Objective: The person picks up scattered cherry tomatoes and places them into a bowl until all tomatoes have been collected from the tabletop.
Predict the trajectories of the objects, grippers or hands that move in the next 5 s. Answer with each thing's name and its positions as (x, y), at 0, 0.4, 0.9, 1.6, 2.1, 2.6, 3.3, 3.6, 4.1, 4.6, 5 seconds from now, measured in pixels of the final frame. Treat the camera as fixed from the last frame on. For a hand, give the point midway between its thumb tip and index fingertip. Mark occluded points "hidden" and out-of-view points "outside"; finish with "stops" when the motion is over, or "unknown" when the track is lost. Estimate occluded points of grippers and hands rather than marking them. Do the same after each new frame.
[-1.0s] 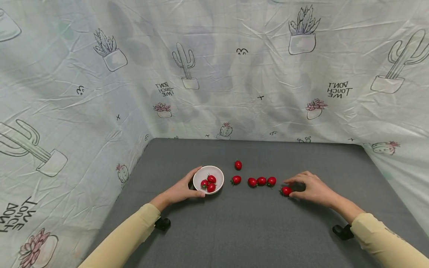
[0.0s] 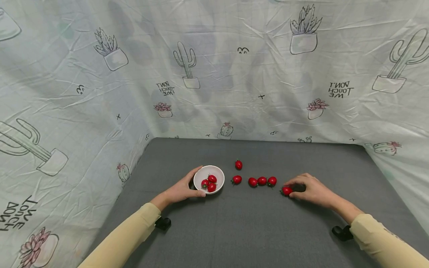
red cherry tomato: (286, 191) (286, 191) (287, 190) (281, 179) (263, 173) (246, 170) (235, 169) (231, 169) (225, 168) (218, 169) (217, 172)
right hand: (286, 192) (286, 192) (287, 191) (279, 181) (261, 175) (244, 172) (232, 170) (229, 170) (222, 170) (216, 170) (214, 173)

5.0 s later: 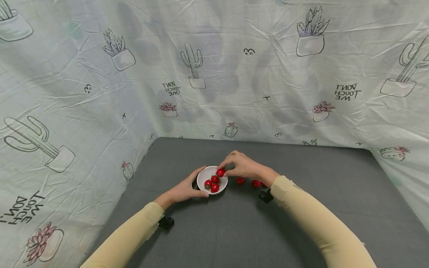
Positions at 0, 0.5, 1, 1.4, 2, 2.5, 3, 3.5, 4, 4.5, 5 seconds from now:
right hand: (218, 174) (218, 175) (219, 172) (224, 170) (237, 167) (250, 168) (261, 170) (271, 174) (273, 177) (272, 180) (272, 184)

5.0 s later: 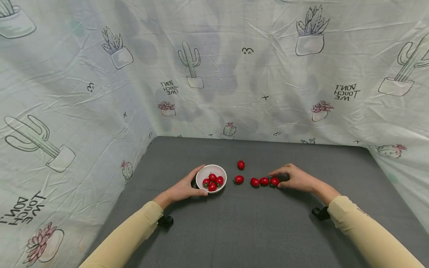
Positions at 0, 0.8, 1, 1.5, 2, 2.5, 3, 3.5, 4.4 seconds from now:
red cherry tomato: (274, 182) (274, 184) (274, 185) (277, 184) (277, 178) (271, 173) (260, 171) (250, 167) (228, 166)
right hand: (273, 182) (273, 185) (274, 185) (277, 185) (276, 179) (270, 175) (258, 171) (249, 168) (226, 167)

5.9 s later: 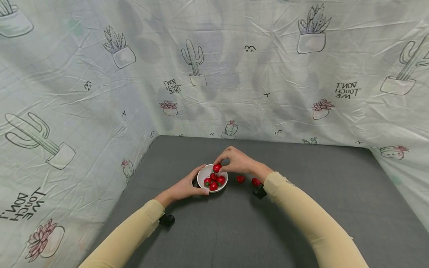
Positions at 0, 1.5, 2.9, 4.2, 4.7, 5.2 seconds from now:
right hand: (214, 169) (225, 165) (258, 169) (265, 180) stops

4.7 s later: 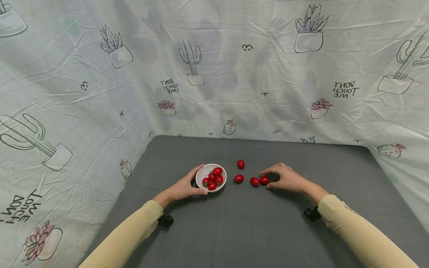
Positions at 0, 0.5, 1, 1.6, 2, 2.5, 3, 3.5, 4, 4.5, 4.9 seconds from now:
red cherry tomato: (264, 180) (264, 180) (264, 180) (265, 180) (267, 180) (271, 176) (270, 169) (260, 163) (248, 160) (236, 161) (226, 162)
right hand: (263, 181) (263, 182) (263, 182) (264, 182) (266, 181) (270, 178) (269, 171) (260, 164) (246, 162) (234, 162) (224, 163)

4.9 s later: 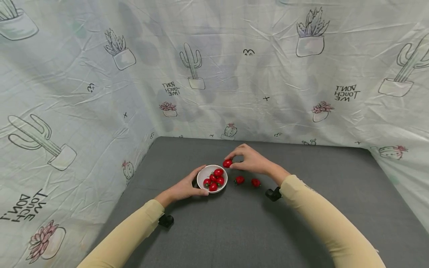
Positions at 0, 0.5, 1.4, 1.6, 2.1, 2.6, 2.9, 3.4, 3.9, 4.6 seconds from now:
red cherry tomato: (227, 163) (217, 164) (209, 170) (209, 170) (206, 171) stops
right hand: (226, 164) (215, 165) (208, 170) (207, 171) (204, 172) (208, 167) (212, 166) (225, 165) (237, 167) (251, 174)

